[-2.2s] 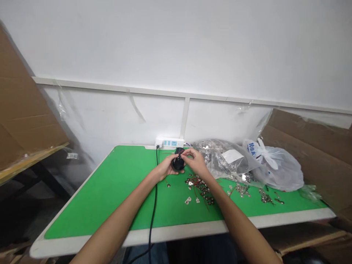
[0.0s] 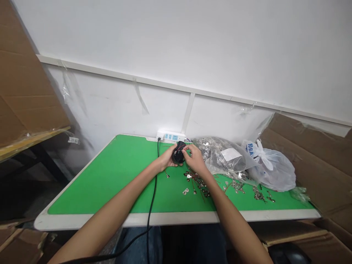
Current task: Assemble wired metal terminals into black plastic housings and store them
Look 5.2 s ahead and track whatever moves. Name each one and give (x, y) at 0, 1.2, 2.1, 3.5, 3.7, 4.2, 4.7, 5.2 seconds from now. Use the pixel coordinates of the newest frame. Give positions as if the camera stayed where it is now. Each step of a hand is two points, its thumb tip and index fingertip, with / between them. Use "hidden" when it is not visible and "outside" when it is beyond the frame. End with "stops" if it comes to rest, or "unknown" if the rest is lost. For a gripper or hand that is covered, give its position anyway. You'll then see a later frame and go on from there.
left hand: (176, 145)/(184, 152) (177, 145)/(183, 154) (176, 145)/(181, 152) (178, 148)/(179, 150) (177, 149)/(180, 151) stops
right hand: (184, 151)/(183, 152) (183, 152)/(183, 154) (181, 151)/(181, 153) (183, 151)/(179, 149) (183, 156)/(178, 151) (180, 160)/(177, 153) (180, 161)/(176, 155) (182, 159)/(178, 152)

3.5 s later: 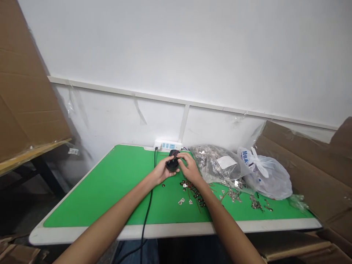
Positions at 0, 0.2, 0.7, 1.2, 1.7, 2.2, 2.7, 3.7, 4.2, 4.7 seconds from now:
black plastic housing: (173, 161) (172, 162) (172, 165) (170, 166) (171, 163) (175, 161) (172, 165) (170, 169) stops
right hand: (179, 160)/(176, 158) (180, 165)/(175, 160) (177, 169)/(174, 162) (177, 170)/(172, 164) (178, 168)/(175, 162) (181, 161)/(180, 159) (181, 167)/(178, 160) (181, 171)/(175, 165) stops

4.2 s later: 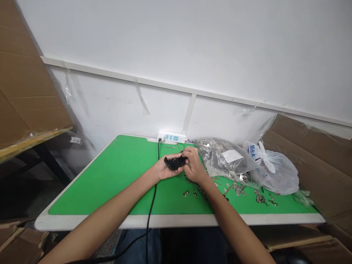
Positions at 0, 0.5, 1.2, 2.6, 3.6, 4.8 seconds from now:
black plastic housing: (175, 162) (175, 161) (176, 148) (184, 153) (173, 149) (176, 157)
right hand: (186, 163)/(180, 158) (186, 162)/(181, 158) (175, 159)/(182, 153) (184, 161)/(181, 151) (189, 149)/(189, 148) (179, 155)/(179, 158)

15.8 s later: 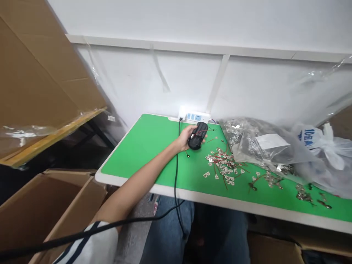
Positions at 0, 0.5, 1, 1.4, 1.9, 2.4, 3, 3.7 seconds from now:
black plastic housing: (197, 136) (195, 134) (194, 132) (191, 131) (192, 129) (194, 132) (190, 134) (193, 129)
metal terminal with red wire: (195, 136) (193, 133) (192, 133) (189, 130) (190, 128) hidden hidden hidden
metal terminal with red wire: (211, 141) (211, 141) (211, 141) (206, 129) (211, 136) (199, 130) (193, 134) (203, 132)
left hand: (196, 126)/(205, 129) (195, 126)/(203, 130) (192, 121)/(201, 125) (186, 119)/(196, 120) (189, 118)/(197, 121) (196, 123)/(199, 124) (194, 122)/(199, 128) (190, 120)/(195, 122)

